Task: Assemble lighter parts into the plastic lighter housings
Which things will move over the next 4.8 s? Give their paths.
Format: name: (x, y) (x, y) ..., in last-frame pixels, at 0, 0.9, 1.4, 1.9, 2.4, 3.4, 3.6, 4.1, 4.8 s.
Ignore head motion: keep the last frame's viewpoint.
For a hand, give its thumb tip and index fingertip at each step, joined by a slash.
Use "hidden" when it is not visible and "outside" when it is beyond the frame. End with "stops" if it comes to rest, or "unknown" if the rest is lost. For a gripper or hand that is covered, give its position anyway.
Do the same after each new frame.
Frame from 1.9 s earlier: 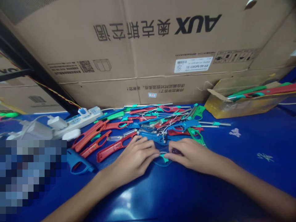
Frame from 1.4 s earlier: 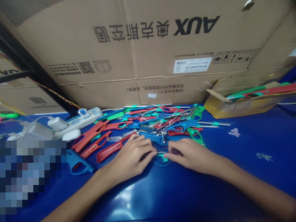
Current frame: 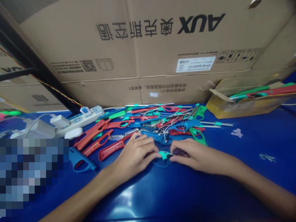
left hand: (162, 155)/(158, 155) (163, 160)/(158, 158) (163, 157)/(157, 157) (163, 157)/(158, 157) (164, 157)/(158, 156) (162, 158)/(159, 157) (157, 152)/(157, 150) (144, 157)/(143, 149) (149, 150)/(149, 150)
right hand: (172, 160)/(175, 159) (171, 162)/(174, 160) (173, 159)/(172, 159) (171, 159)/(172, 160) (170, 159)/(172, 159) (172, 159)/(163, 157) stops

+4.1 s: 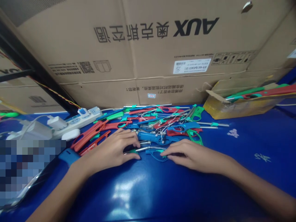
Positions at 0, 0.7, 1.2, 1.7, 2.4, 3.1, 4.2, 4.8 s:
clear lighter gas tank: hidden hidden hidden hidden hidden hidden (142, 124) (142, 137)
left hand: (141, 157)/(140, 150) (146, 151)/(146, 151) (147, 154)/(147, 154) (148, 155)/(148, 152) (140, 137)/(140, 139) (145, 141)/(146, 139) (137, 129)/(138, 127) (141, 142)/(141, 141)
right hand: (170, 159)/(160, 157) (169, 160)/(160, 158) (170, 161)/(160, 158) (183, 131)/(176, 128) (205, 114)/(205, 115) (214, 124)/(224, 130) unknown

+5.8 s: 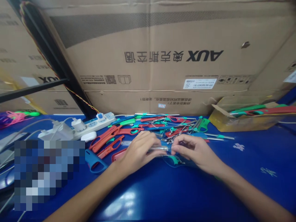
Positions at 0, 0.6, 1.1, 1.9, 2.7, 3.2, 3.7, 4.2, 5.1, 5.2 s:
blue lighter housing with green trigger and metal nozzle: (175, 160) (175, 160) (175, 160) (175, 160) (175, 160) (175, 160) (170, 164) (166, 166) (165, 173) (164, 173)
clear lighter gas tank: (160, 149) (164, 149) (166, 152) (168, 150) (183, 150) (187, 158) (186, 164) (180, 165) (176, 169) (175, 168)
left hand: (166, 155)/(160, 148) (165, 154)/(168, 147) (167, 155)/(170, 149) (167, 154)/(171, 147) (169, 156)/(172, 147) (161, 160)/(161, 156) (158, 161)/(156, 164) (153, 165)/(160, 158) (164, 162)/(162, 165) (164, 162)/(162, 164)
right hand: (173, 146)/(174, 151) (172, 148)/(174, 153) (172, 151)/(174, 157) (175, 147)/(170, 146) (185, 159)/(183, 159) (191, 167)/(191, 168) (191, 173)/(191, 176) (186, 177)/(181, 178) (180, 174)/(180, 173) (180, 172)/(179, 170)

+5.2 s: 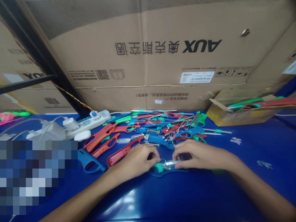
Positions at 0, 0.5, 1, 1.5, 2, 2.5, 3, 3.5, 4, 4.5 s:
blue lighter housing with green trigger and metal nozzle: (161, 170) (162, 172) (163, 163) stops
clear lighter gas tank: (172, 164) (174, 166) (172, 152) stops
left hand: (160, 158)/(159, 161) (156, 158)/(157, 159) (159, 152)/(163, 151) (162, 152)/(162, 153) stops
right hand: (176, 168)/(176, 167) (179, 170)/(178, 167) (176, 156)/(178, 156) stops

